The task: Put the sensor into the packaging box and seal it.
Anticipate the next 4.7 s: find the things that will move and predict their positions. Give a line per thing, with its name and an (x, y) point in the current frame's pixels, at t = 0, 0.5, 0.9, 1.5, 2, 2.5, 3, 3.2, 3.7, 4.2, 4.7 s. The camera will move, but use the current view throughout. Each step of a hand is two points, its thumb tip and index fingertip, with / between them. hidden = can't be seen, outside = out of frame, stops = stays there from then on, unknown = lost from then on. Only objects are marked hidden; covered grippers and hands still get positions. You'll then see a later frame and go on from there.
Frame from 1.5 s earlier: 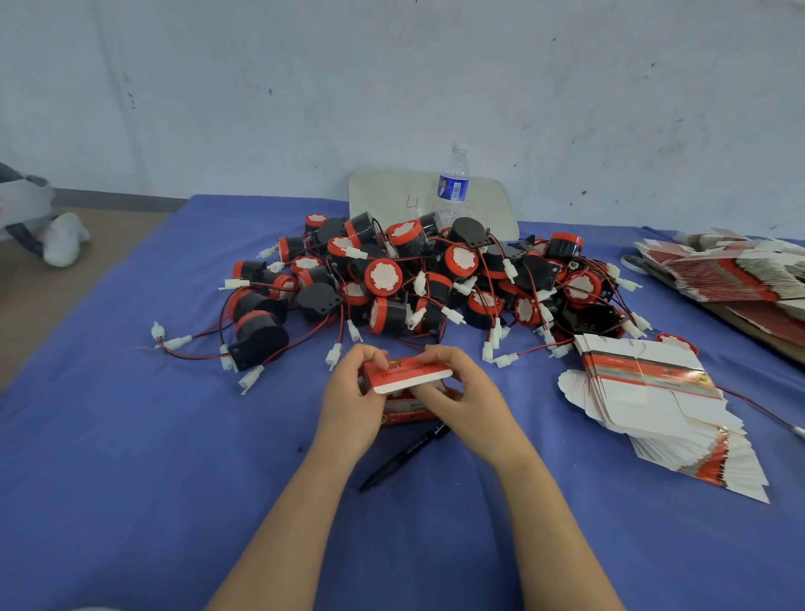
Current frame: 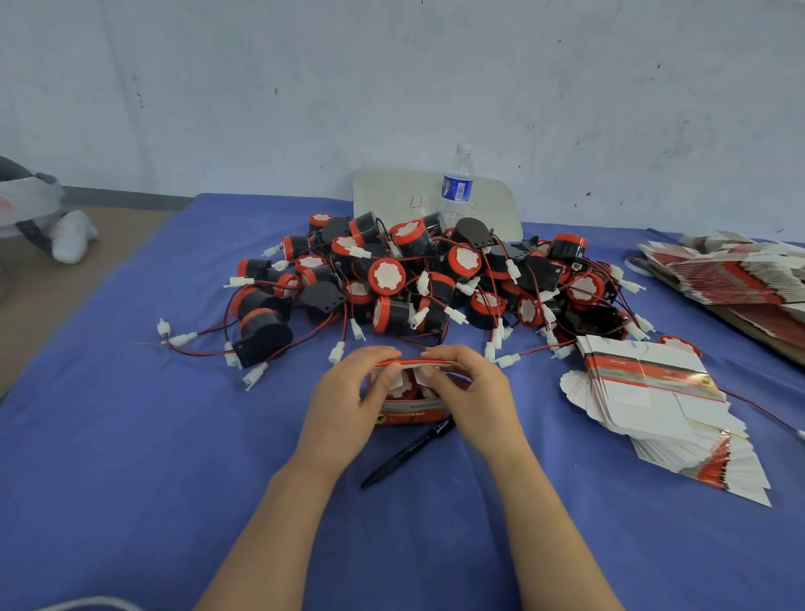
red and white packaging box: (413, 392) (410, 390) (410, 390) (411, 384) (412, 383) (396, 381) (393, 383) (405, 382) (411, 383) (412, 393) (411, 396)
red and black wired sensor: (405, 384) (402, 385) (400, 386) (397, 387) (397, 385) (393, 381) (388, 383) (397, 380) (415, 382) hidden hidden
left hand: (398, 362)/(403, 351) (385, 375)/(406, 363) (402, 376)/(408, 358) (387, 351)/(398, 342) (370, 367)/(389, 365) (371, 368)/(394, 340) (368, 361)/(396, 344) (373, 363)/(401, 335) (388, 376)/(403, 352) (374, 379)/(411, 371) (406, 384)/(417, 369)
right hand: (420, 367)/(420, 356) (420, 389)/(419, 369) (421, 382)/(422, 365) (401, 363)/(438, 323) (449, 348)/(465, 340) (388, 378)/(412, 391) (383, 374)/(399, 377) (421, 357)/(399, 359) (429, 360)/(431, 370) (417, 398)/(413, 357) (421, 386)/(415, 361)

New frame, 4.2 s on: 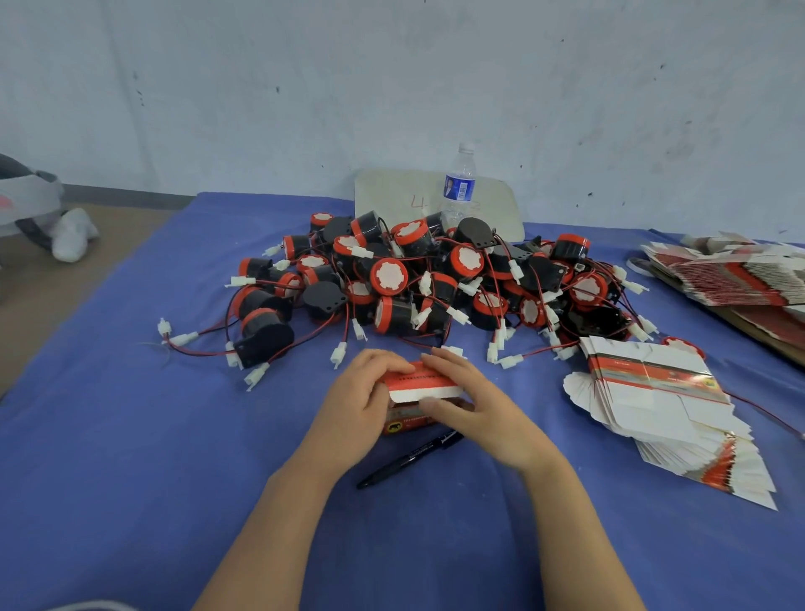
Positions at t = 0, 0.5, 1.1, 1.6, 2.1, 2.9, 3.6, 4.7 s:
red and white packaging box: (415, 394) (414, 397) (414, 398) (417, 395) (410, 382) (401, 385) (405, 374) hidden
left hand: (376, 380)/(414, 372) (409, 385)/(420, 370) (414, 382)/(424, 373) (416, 379)/(428, 367) (410, 396)/(423, 354) (369, 360)/(357, 325) (428, 391)/(383, 317) outside
right hand: (420, 399)/(416, 359) (424, 388)/(418, 362) (438, 392)/(420, 360) (431, 403)/(424, 383) (429, 386)/(428, 378) (429, 364)/(429, 356) (445, 353)/(435, 364) outside

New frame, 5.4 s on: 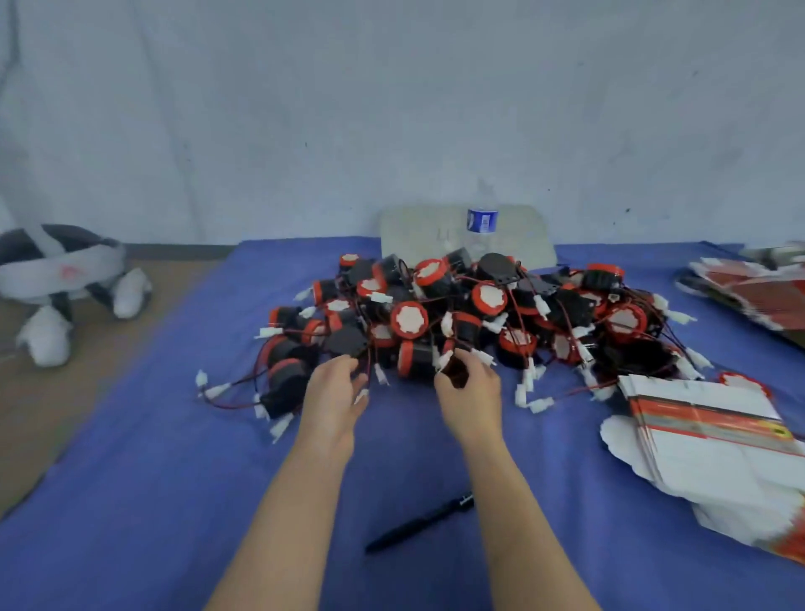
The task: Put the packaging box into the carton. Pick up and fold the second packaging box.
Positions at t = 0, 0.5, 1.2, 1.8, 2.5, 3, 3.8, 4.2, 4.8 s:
red and white packaging box: (704, 435) (701, 429) (610, 359) (397, 404) (407, 392) (426, 387) (425, 419) (432, 419) (455, 428)
left hand: (354, 360)/(361, 357) (512, 368)/(522, 368) (549, 359)/(575, 385) (416, 405)/(358, 362) (436, 424)/(393, 366) (420, 411)/(379, 340) (424, 428)/(416, 423) (432, 435)/(424, 425) (461, 442)/(441, 373)
right hand: (441, 369)/(456, 345) (606, 436)/(638, 389) (637, 365)/(613, 325) (420, 407)/(445, 357) (417, 410)/(436, 359) (432, 407)/(463, 346) (429, 431)/(444, 405) (473, 393)/(458, 366) (477, 405)/(473, 393)

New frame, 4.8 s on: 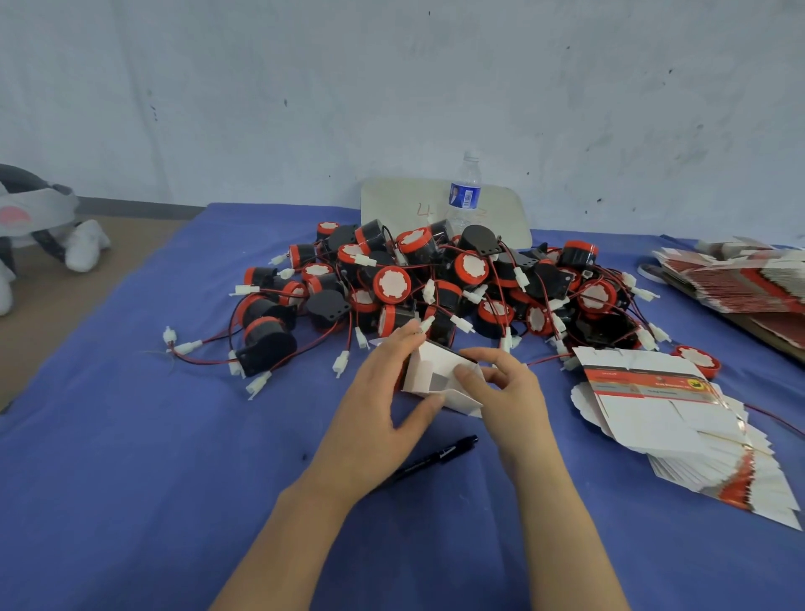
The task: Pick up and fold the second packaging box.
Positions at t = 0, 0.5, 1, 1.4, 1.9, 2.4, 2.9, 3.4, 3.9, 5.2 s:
red and white packaging box: (443, 377) (421, 379) (403, 366) (409, 348) (436, 378) (417, 355) (392, 365) (389, 377) (414, 387) (435, 363)
left hand: (447, 392)/(430, 326) (397, 368)/(411, 349) (380, 357)/(400, 348) (363, 327)/(373, 296) (455, 387)/(453, 335) (405, 352)/(390, 308) (371, 362)/(370, 324) (367, 371)/(368, 335) (391, 380)/(403, 340) (446, 392)/(443, 366)
right hand: (459, 364)/(457, 352) (445, 363)/(436, 363) (419, 364)/(419, 356) (455, 345)/(442, 317) (434, 396)/(449, 358) (439, 354)/(444, 327) (429, 366)/(430, 329) (419, 390)/(417, 336) (424, 387)/(428, 351) (451, 360)/(453, 318)

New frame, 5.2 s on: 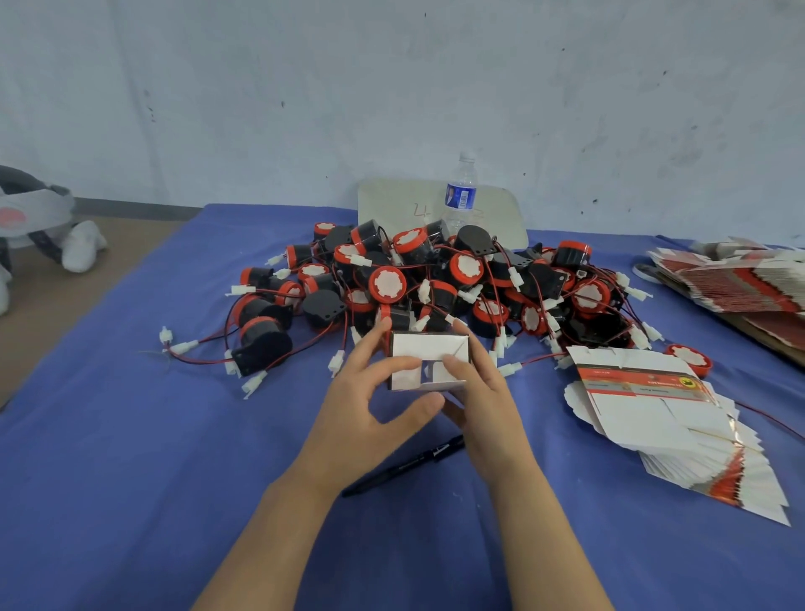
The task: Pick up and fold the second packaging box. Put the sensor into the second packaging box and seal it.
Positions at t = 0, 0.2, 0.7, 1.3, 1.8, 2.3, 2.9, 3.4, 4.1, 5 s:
red and white packaging box: (428, 362) (416, 361) (405, 363) (398, 353) (400, 375) (378, 355) (407, 390) (396, 386) (337, 352) (401, 385)
red and black wired sensor: (387, 283) (387, 283) (387, 283) (387, 283) (387, 283) (387, 283) (387, 283) (387, 283) (409, 263) (402, 370)
left hand: (438, 390)/(436, 365) (416, 368)/(413, 357) (390, 368)/(374, 322) (359, 318)/(355, 296) (389, 398)/(361, 312) (412, 375)/(360, 372) (401, 382)/(385, 347) (343, 374)/(371, 369) (296, 366)/(303, 338) (370, 358)/(391, 349)
right hand: (444, 359)/(446, 317) (439, 342)/(434, 317) (415, 372)/(422, 328) (401, 360)/(421, 308) (419, 362)/(442, 311) (417, 353)/(447, 312) (430, 352)/(431, 370) (440, 363)/(448, 372) (389, 261)/(416, 238) (373, 373)/(412, 361)

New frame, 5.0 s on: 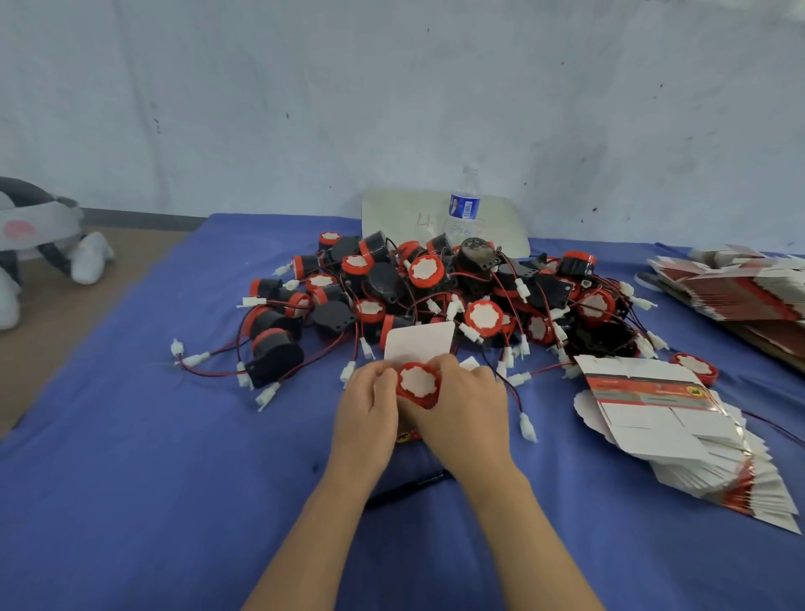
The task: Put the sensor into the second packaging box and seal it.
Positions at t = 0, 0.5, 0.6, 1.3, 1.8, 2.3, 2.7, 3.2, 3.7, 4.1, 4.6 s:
red and black wired sensor: (418, 383) (420, 396) (420, 397) (421, 401) (423, 401) (408, 403) (424, 403) stops
left hand: (384, 370)/(404, 361) (404, 380)/(414, 382) (409, 384)/(423, 382) (414, 396)/(424, 390) (410, 397)/(425, 390) (415, 398)/(417, 390) stops
right hand: (387, 385)/(425, 373) (415, 385)/(419, 386) (416, 388)/(423, 397) (452, 356)/(452, 331) (449, 362)/(444, 362) (413, 372)/(422, 396) (447, 355)/(448, 342) (441, 354)/(438, 359) (435, 360)/(430, 365) (453, 368)/(456, 375) (450, 358)/(435, 354)

